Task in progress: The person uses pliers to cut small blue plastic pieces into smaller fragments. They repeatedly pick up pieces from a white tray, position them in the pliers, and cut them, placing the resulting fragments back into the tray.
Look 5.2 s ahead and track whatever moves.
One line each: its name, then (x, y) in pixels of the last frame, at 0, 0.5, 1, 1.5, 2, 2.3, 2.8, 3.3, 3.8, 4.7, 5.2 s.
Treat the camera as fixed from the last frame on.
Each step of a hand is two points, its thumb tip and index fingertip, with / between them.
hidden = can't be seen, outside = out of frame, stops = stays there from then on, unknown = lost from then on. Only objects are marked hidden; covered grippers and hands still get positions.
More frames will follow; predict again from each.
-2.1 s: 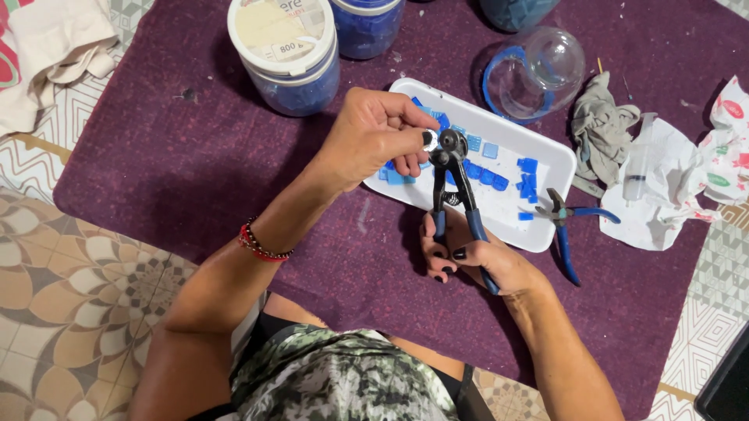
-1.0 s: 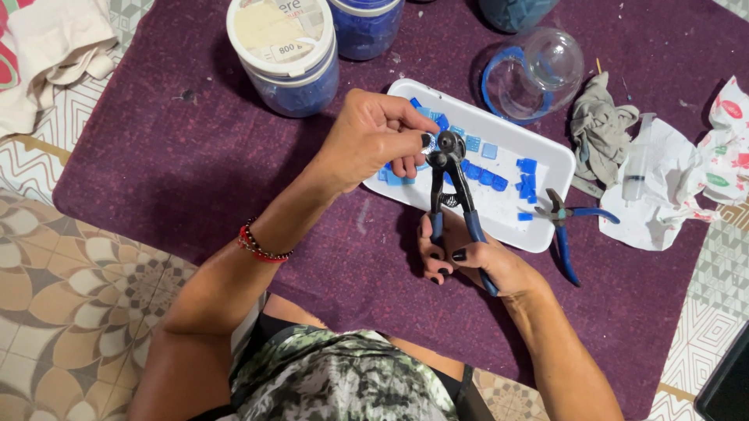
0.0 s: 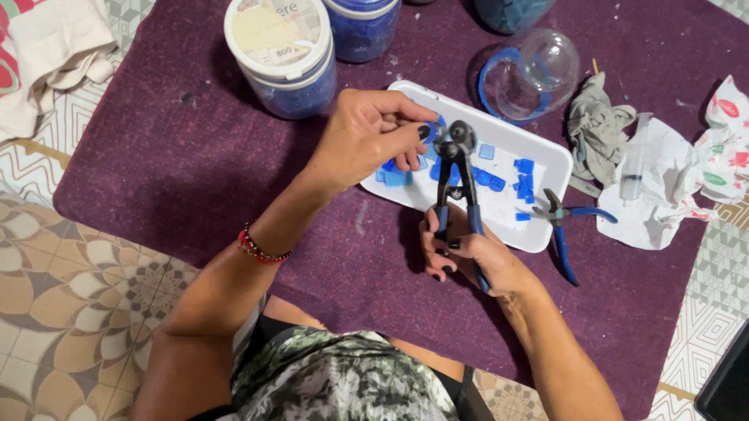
left hand: (417, 133)/(435, 116) (411, 122)/(435, 101) (422, 133)/(435, 119) (422, 138)/(441, 111) (428, 139)/(437, 113) (422, 140)/(434, 117) (428, 124)/(437, 110) (429, 126)/(433, 99) (424, 136)/(431, 120) stops

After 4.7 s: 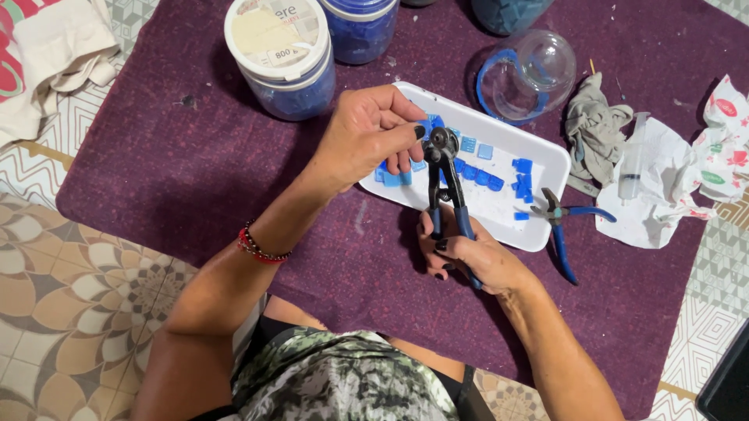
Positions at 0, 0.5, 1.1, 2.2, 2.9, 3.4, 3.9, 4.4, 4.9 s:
black wheeled tile nippers with blue grips: (446, 194) (446, 195) (447, 195) (447, 194) (445, 195) (447, 194) (450, 192) (467, 184) (465, 183)
left hand: (419, 134)/(426, 121) (419, 135)/(427, 122) (421, 138)/(426, 125) (424, 138)/(429, 125) (423, 142)/(430, 130) (424, 143)/(430, 132) (427, 136)/(434, 119) (424, 118)/(423, 78) (424, 122)/(426, 88)
right hand: (437, 249)/(420, 234) (441, 253)/(419, 234) (442, 253)/(421, 232) (442, 256)/(420, 232) (437, 253)/(417, 235) (445, 252)/(417, 230) (440, 248)/(418, 229) (463, 238)/(441, 222) (462, 237)/(439, 220)

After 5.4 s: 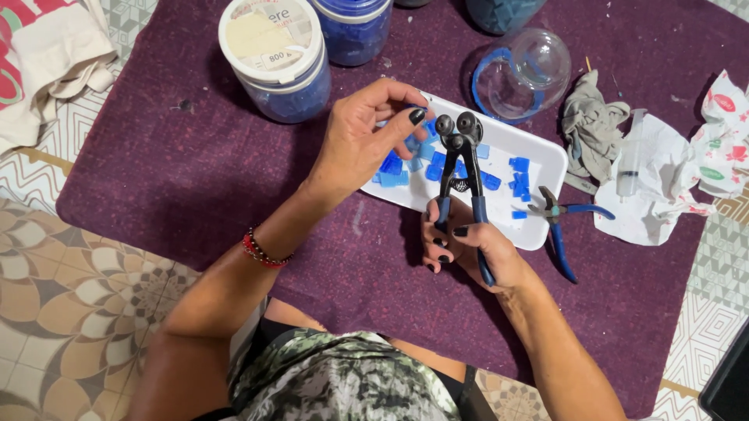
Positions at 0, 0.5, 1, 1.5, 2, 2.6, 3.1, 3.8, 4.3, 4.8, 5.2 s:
black wheeled tile nippers with blue grips: (461, 184) (449, 192) (445, 195) (444, 197) (443, 197) (443, 196) (443, 196) (453, 189) (445, 194) (443, 195) (491, 178)
small dark blue mosaic tile: (424, 118) (423, 124) (422, 133) (421, 134) (420, 135) (418, 134) (419, 135) (426, 136) (428, 142) (425, 141) (429, 136)
left hand: (421, 114)/(427, 100) (416, 124)/(434, 109) (411, 134)/(433, 114) (406, 139)/(429, 115) (404, 142)/(428, 117) (404, 142)/(427, 117) (402, 142)/(427, 117) (423, 139)/(427, 102) (423, 144)/(424, 132) (422, 143)/(422, 132) (423, 142)/(443, 127)
right hand: (456, 239)/(426, 218) (448, 252)/(418, 226) (446, 259)/(413, 234) (441, 254)/(418, 236) (444, 256)/(416, 236) (442, 249)/(423, 236) (444, 247)/(421, 233) (447, 236)/(430, 226) (442, 252)/(414, 230) (434, 248)/(413, 231) (477, 245)/(454, 211)

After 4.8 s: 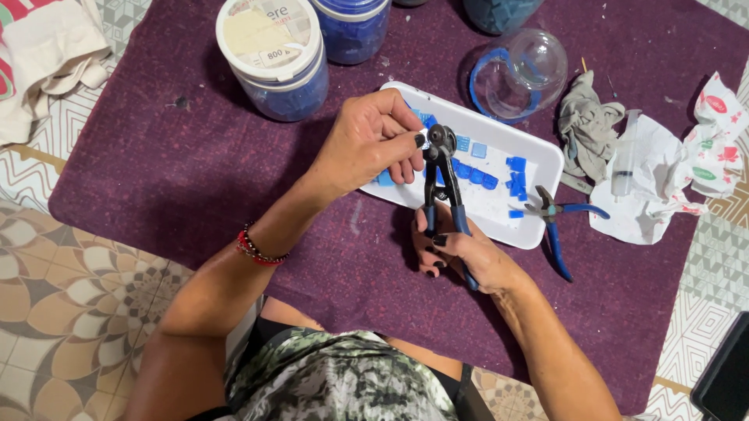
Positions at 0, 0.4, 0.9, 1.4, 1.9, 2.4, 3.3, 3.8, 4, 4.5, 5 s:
black wheeled tile nippers with blue grips: (442, 193) (490, 177) (607, 122) (611, 129) (609, 136) (615, 140) (610, 139) (609, 140) (603, 140) (598, 140) (587, 142)
small dark blue mosaic tile: (425, 139) (428, 134) (462, 168) (462, 176) stops
left hand: (421, 141)/(421, 130) (422, 140)/(442, 125) (453, 165)/(464, 161) (457, 163)/(464, 168) (457, 234)/(468, 217) (462, 255)/(457, 210) (437, 186)/(413, 186) (411, 160)/(419, 172) (422, 162)/(420, 181) (429, 167)/(438, 177) (404, 131)/(427, 129)
right hand: (433, 246)/(412, 229) (476, 243)/(453, 209) (542, 162)/(556, 148) (553, 168)/(566, 149) (553, 180)/(564, 156) (559, 185)/(569, 160) (550, 185)/(561, 158) (549, 185)/(559, 160) (544, 187)/(553, 159) (541, 190)/(549, 159) (533, 193)/(541, 162)

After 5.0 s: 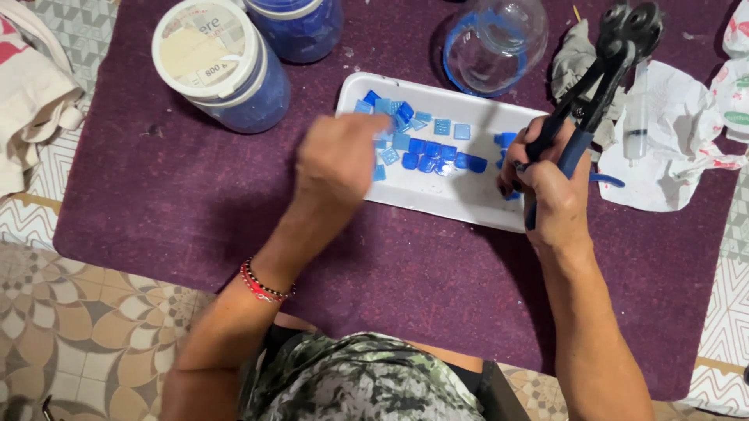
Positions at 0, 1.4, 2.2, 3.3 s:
black wheeled tile nippers with blue grips: (579, 108) (527, 125) (497, 137) (475, 166)
left hand: (368, 126)/(392, 120) (351, 134)/(386, 124) (400, 115)/(403, 91) (387, 111)/(404, 86)
right hand: (524, 173)/(530, 137) (489, 196)/(487, 157) (492, 212)/(467, 182) (484, 235)/(454, 211)

